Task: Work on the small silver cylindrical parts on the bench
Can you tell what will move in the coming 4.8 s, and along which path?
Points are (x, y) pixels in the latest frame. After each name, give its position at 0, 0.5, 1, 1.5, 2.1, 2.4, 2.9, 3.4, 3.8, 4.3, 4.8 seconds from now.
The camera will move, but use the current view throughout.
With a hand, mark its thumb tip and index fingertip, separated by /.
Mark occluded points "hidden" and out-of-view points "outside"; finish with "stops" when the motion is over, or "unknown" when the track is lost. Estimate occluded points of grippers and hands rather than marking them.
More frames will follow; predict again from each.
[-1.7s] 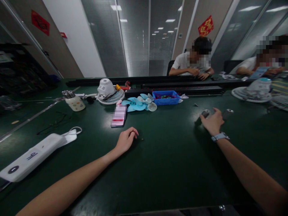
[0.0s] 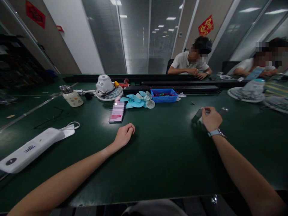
silver metal cylinder: (198, 115) (198, 115) (198, 115) (194, 111) (150, 140) (150, 140) (149, 141) (172, 117) (200, 115) stops
left hand: (132, 128)/(134, 132) (132, 128)/(135, 133) (133, 129)/(135, 133) (134, 129)/(138, 131) (150, 140)/(153, 136) (149, 136)/(151, 135) (139, 137)/(140, 135) (133, 133)/(137, 129) (127, 132)/(131, 137) (128, 134)/(128, 140) (128, 134)/(129, 141)
right hand: (204, 109)/(205, 109) (205, 109)/(205, 108) (202, 109)/(205, 109) (189, 111)/(193, 110) (147, 147)/(147, 139) (147, 148)/(147, 138) (147, 148)/(147, 138) (170, 120)/(172, 115) (197, 114)/(203, 113) (148, 148)/(141, 137) (149, 141)/(145, 139)

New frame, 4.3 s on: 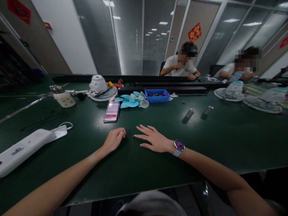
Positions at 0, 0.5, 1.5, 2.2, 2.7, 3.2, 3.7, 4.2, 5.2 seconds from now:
silver metal cylinder: (189, 113) (189, 113) (189, 113) (191, 113) (143, 132) (140, 138) stops
tiny dark metal insert: (133, 137) hidden hidden hidden hidden hidden (136, 131) hidden hidden
left hand: (123, 132)/(123, 138) (123, 132)/(123, 139) (123, 132)/(123, 138) (123, 132)/(123, 139) (126, 135)/(127, 141) (138, 135)/(140, 133) (135, 131)/(136, 132) (131, 131)/(132, 127) (128, 135)/(133, 130)
right hand: (142, 144)/(135, 134) (143, 138)/(139, 137) (193, 108)/(193, 107) (187, 113)/(192, 111) (141, 136)/(141, 130) (136, 144)/(135, 134) stops

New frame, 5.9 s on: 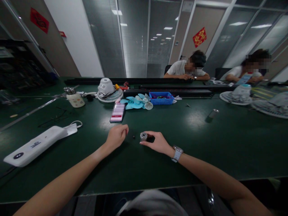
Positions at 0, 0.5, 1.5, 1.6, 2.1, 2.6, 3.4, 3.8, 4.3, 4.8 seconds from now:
silver metal cylinder: (144, 137) (194, 114) (194, 116) (194, 116) (194, 116) (194, 116) (195, 115) (157, 123) (143, 140) (142, 140)
left hand: (124, 130)/(126, 135) (125, 132)/(127, 137) (127, 134)/(129, 138) (127, 134)/(129, 139) (128, 134)/(130, 139) (128, 135)/(131, 140) (128, 135)/(131, 141) (136, 136)/(139, 131) (143, 137)/(144, 136) (135, 139)/(136, 137)
right hand: (142, 143)/(142, 133) (189, 114)/(193, 114) (139, 141)/(133, 138) (146, 135)/(139, 135) (194, 111)/(192, 108) (197, 111)/(195, 109) (191, 115)/(197, 113) (155, 127)/(155, 120) (139, 147)/(139, 137) (139, 148)/(138, 137)

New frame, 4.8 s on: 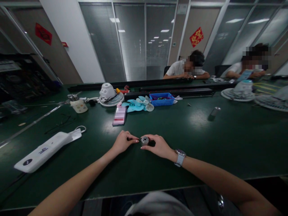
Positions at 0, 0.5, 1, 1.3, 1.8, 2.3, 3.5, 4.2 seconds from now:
silver metal cylinder: (144, 141) (192, 113) (192, 116) stops
left hand: (137, 141)/(138, 139) (130, 130)/(132, 129) (129, 130)/(132, 130) (130, 131)/(133, 130) (130, 133)/(133, 132) (130, 133)/(133, 133) (132, 135)/(134, 135) (133, 136)/(135, 137)
right hand: (141, 149)/(141, 139) (187, 113)/(191, 112) (157, 127)/(158, 115) (136, 159)/(133, 143) (154, 131)/(149, 125) (171, 116)/(170, 113) (196, 110)/(194, 106) (195, 111)/(194, 109)

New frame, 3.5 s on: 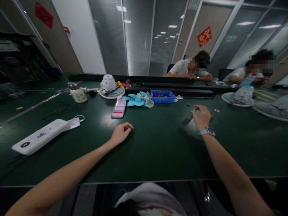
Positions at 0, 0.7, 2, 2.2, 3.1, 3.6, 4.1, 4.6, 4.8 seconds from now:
silver metal cylinder: (190, 116) (190, 116) (190, 116) (190, 116) (172, 115) (145, 137) (145, 136) (156, 125) (184, 112)
left hand: (130, 128)/(133, 129) (131, 129)/(134, 130) (131, 130)/(134, 131) (131, 130)/(134, 131) (136, 131)/(138, 129) (145, 136)/(147, 131) (139, 130)/(141, 128) (138, 132)/(140, 128) (133, 126)/(137, 125)
right hand: (195, 110)/(194, 106) (195, 111)/(194, 109) (195, 110)/(195, 109) (194, 110)/(195, 110) (169, 116)/(172, 112) (144, 144)/(144, 134) (143, 144)/(143, 134) (154, 127)/(155, 121) (179, 113)/(183, 110)

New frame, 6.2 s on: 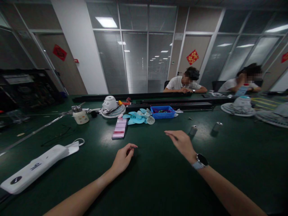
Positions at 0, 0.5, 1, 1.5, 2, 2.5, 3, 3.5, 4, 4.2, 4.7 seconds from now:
silver metal cylinder: (193, 131) (193, 131) (193, 131) (193, 131) (191, 130) (146, 156) (145, 157) (153, 148) (193, 131) stops
tiny dark metal insert: hidden hidden hidden hidden hidden hidden (142, 147) (141, 154) (139, 155) (139, 155) hidden
left hand: (133, 149)/(137, 148) (134, 150)/(137, 149) (134, 150)/(137, 149) (134, 151)/(137, 149) (136, 151)/(139, 149) (145, 158)/(149, 152) (139, 149)/(141, 147) (140, 155)/(140, 151) (130, 147)/(135, 147) (129, 148)/(133, 152) (131, 150)/(133, 156)
right hand: (169, 136)/(165, 133) (191, 125)/(190, 125) (195, 124)/(195, 123) (195, 124)/(194, 124) (184, 128)/(188, 126) (144, 163)/(143, 154) (143, 166)/(144, 154) (152, 152)/(151, 143) (190, 131)/(194, 128) (184, 129)/(194, 121) (140, 167)/(135, 156)

